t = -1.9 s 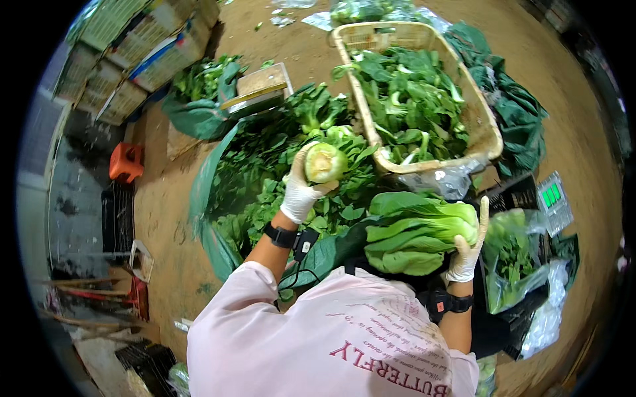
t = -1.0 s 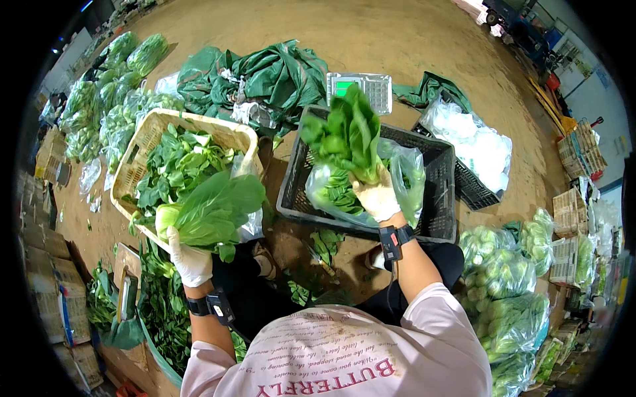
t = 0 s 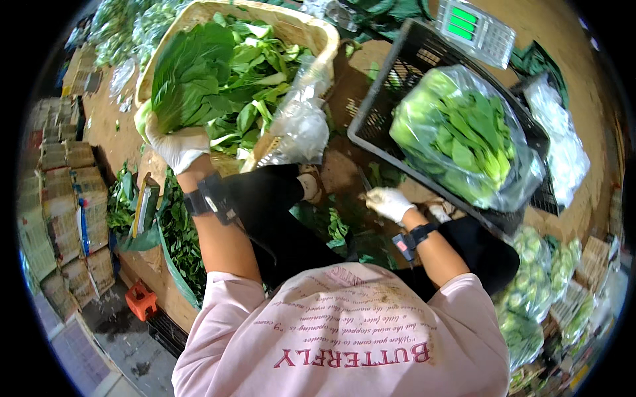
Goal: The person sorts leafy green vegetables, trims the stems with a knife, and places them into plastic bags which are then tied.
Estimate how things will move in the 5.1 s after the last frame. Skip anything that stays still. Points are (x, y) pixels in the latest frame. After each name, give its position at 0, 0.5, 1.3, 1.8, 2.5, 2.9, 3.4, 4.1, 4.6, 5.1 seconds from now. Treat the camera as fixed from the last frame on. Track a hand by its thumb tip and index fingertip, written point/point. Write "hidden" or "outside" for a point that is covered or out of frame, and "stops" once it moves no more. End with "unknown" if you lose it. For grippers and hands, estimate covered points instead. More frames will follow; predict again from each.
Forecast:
bok choy head with thick pale base: (189, 79) (217, 95) (238, 79) (229, 83) (224, 84) (224, 75) (258, 125) (303, 94) (336, 98) (306, 70)
knife: (366, 187) (339, 160) (235, 71) (223, 86) (226, 40) (230, 12) (208, 18) (252, 32) (342, 20) (374, 209)
left hand: (151, 111)/(157, 97) (182, 103)/(180, 100) (256, 87)/(222, 74) (247, 91)/(228, 75) (247, 91)/(208, 75) (248, 77)/(206, 68) (233, 108)/(254, 62) (224, 83)/(224, 70) (339, 111)/(337, 70) (285, 56)/(284, 42)
right hand: (367, 203)/(370, 197) (375, 213)/(380, 208) (291, 83)/(276, 67) (268, 68)/(257, 60) (316, 29)/(317, 29) (247, 60)/(254, 32) (253, 54)/(249, 53) (275, 62)/(279, 54) (339, 77)/(347, 58) (369, 206)/(375, 204)

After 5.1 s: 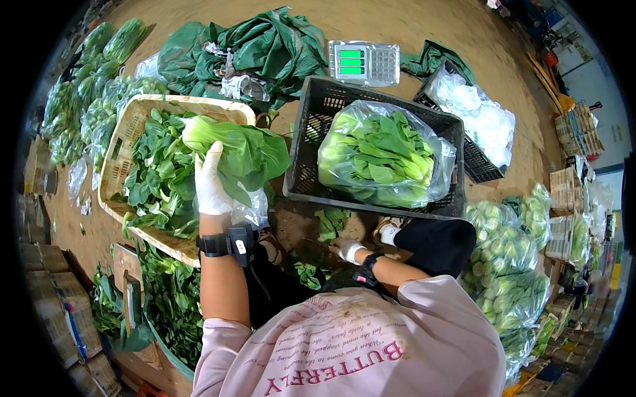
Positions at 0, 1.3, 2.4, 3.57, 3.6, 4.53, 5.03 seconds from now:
bok choy head with thick pale base: (237, 151) (404, 165) hidden hidden hidden hidden hidden
clear plastic bag of bok choy: (383, 157) (383, 157) (400, 151) (406, 157) (406, 156) (382, 153) (382, 159)
left hand: (219, 144)/(215, 133) (382, 195)/(394, 174) (414, 182)/(421, 158) (412, 147)/(406, 133) (416, 146)/(409, 132) (333, 145)/(334, 131) (194, 307)/(182, 304)
right hand: (328, 247)/(333, 244) (410, 179)/(413, 153) (425, 154)/(429, 140) (459, 146)/(448, 146) (460, 146)/(449, 147) (440, 148)/(436, 150) (463, 163)/(472, 157)

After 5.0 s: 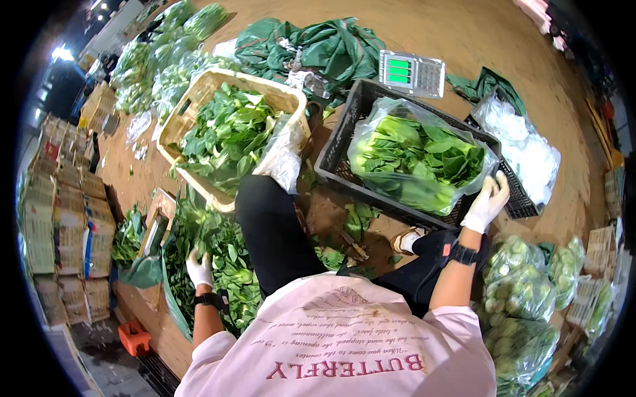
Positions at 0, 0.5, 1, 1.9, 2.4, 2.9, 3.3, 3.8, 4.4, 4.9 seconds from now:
small bok choy head: hidden hidden hidden (240, 236) (230, 251) (232, 248) (233, 229) (242, 221) (241, 236) (249, 219)
left hand: (207, 254)/(198, 248) (252, 313)/(252, 311) (273, 329)/(274, 329) (260, 236)/(252, 231) (214, 250)/(229, 241) (228, 236)/(242, 224) (238, 255)/(225, 236) (197, 244)/(204, 250) (249, 263)/(235, 247) (206, 217)/(185, 220)
right hand: (483, 175)/(494, 170) (306, 214)/(299, 205) (297, 217)/(293, 214) (291, 220)/(287, 218) (260, 239)/(257, 204) (249, 270)/(224, 242) (248, 255)/(227, 231) (253, 247)/(234, 219) (263, 258)/(238, 241) (264, 242)/(252, 215)

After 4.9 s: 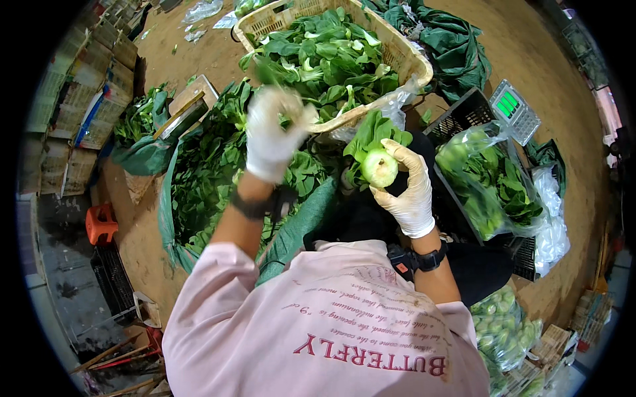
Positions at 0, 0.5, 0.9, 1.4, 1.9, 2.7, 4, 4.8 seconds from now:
small bok choy head: (378, 154) (412, 188) (466, 189) (482, 159) (490, 155) hidden hidden hidden
left hand: (323, 122)/(296, 110) (382, 206)/(394, 159) (399, 189)/(408, 145) (350, 155)/(351, 124) (366, 154)/(369, 124) (476, 99)/(463, 88) (520, 143)/(516, 168) (493, 158)/(481, 161)
right hand: (375, 187)/(391, 153) (438, 177)/(419, 147) (487, 201)/(467, 168) (482, 165)/(492, 160) (480, 166)/(489, 154) (543, 213)/(535, 214) (520, 163)/(523, 159) (504, 196)/(497, 204)

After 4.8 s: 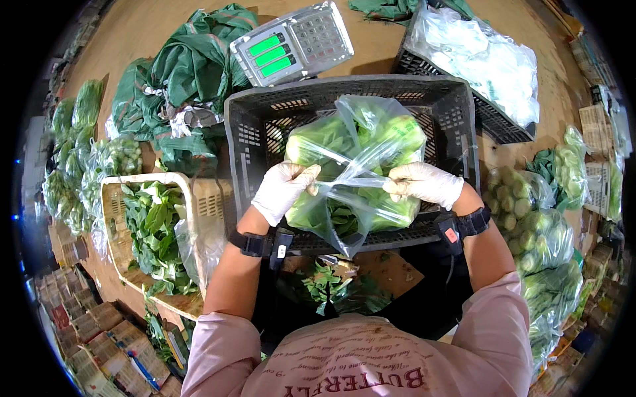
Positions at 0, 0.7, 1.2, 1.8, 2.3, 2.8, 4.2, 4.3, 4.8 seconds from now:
clear plastic bag of bok choy: (355, 171) (345, 150) (353, 202) (383, 212) (417, 268) (370, 316) (465, 192) (523, 254) (450, 391)
left hand: (319, 167)/(315, 184) (301, 155)/(304, 165) (346, 184)/(361, 155) (346, 178)/(348, 169) (348, 201)/(352, 198) (357, 204)/(343, 208) (308, 208)/(330, 192) (375, 283)/(398, 259) (473, 360)/(471, 345)
right hand: (381, 191)/(388, 197) (406, 166)/(394, 177) (353, 197)/(341, 185) (367, 162)/(364, 170) (374, 131)/(374, 139) (360, 128)/(369, 137) unknown

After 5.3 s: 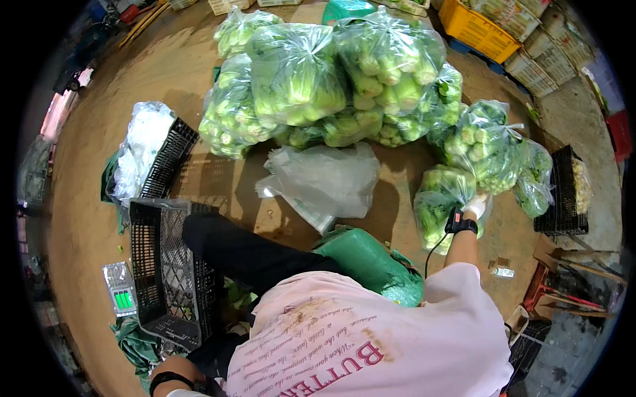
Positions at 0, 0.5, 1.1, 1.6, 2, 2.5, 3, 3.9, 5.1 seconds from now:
clear plastic bag of bok choy: (447, 206) (345, 191) hidden hidden hidden hidden hidden hidden hidden
black plastic crate: (177, 270) (177, 270) (177, 270) (177, 270) (174, 280) (168, 289) (160, 292) (159, 298) (159, 298)
empty clear plastic bag: (320, 184) (251, 188) (246, 208) (260, 206) (260, 213) (259, 223) (251, 245) (146, 358) (156, 340)
left hand: (169, 373)/(169, 349) (173, 360)/(159, 346) (226, 341)/(216, 313) (210, 324)/(209, 325) (212, 314)/(211, 320) (203, 321)/(195, 320) (196, 318)/(187, 312) (242, 226)/(241, 229) (220, 240)/(221, 243)
right hand: (479, 189)/(472, 192) (320, 189)/(323, 185) (316, 186)/(323, 176) (329, 182)/(333, 177) (329, 179)/(333, 176) (322, 162)/(324, 161) (325, 171)/(328, 174) (285, 199)/(281, 195) (303, 178)/(301, 170)

